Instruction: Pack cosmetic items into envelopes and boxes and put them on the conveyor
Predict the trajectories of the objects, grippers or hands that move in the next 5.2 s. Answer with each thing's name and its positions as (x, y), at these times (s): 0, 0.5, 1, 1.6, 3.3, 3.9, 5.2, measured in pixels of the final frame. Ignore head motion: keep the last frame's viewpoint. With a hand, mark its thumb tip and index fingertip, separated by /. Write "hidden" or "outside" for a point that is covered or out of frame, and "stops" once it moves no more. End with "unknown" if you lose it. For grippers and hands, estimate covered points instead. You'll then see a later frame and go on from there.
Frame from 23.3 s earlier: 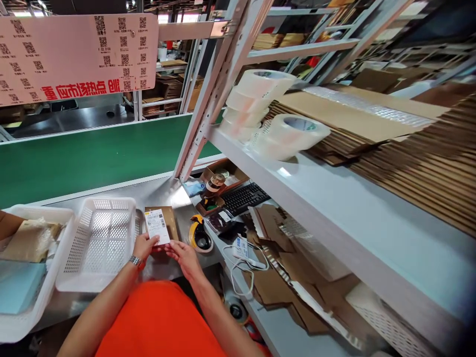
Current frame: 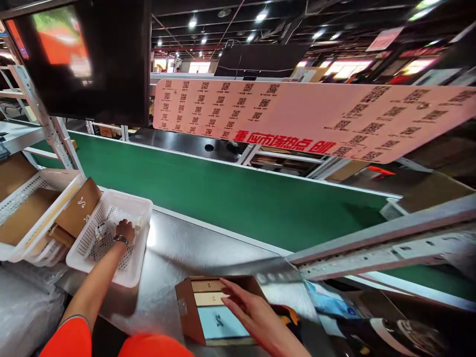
clear bubble wrap pouch: (119, 223) (119, 226) (102, 244) (90, 251) (261, 319) (276, 318) hidden
left hand: (134, 228)/(133, 229) (114, 217)/(115, 221) (97, 238)/(94, 248) (92, 235)/(91, 251) (240, 279)/(236, 293) (248, 280)/(238, 268) (207, 301)/(209, 283)
right hand: (223, 294)/(216, 279) (146, 231)/(146, 234) (121, 245)/(127, 247) unknown

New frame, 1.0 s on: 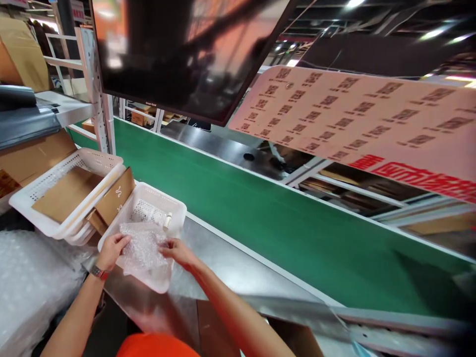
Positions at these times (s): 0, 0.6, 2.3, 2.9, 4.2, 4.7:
open cardboard box: (249, 335) (249, 335) (249, 335) (249, 335) (248, 355) (240, 346)
clear bubble wrap pouch: (144, 248) (132, 253) outside outside hidden hidden
left hand: (133, 236)/(127, 244) (129, 232)/(123, 247) outside (343, 356)/(313, 325) (256, 346)/(257, 323) outside/(231, 343)

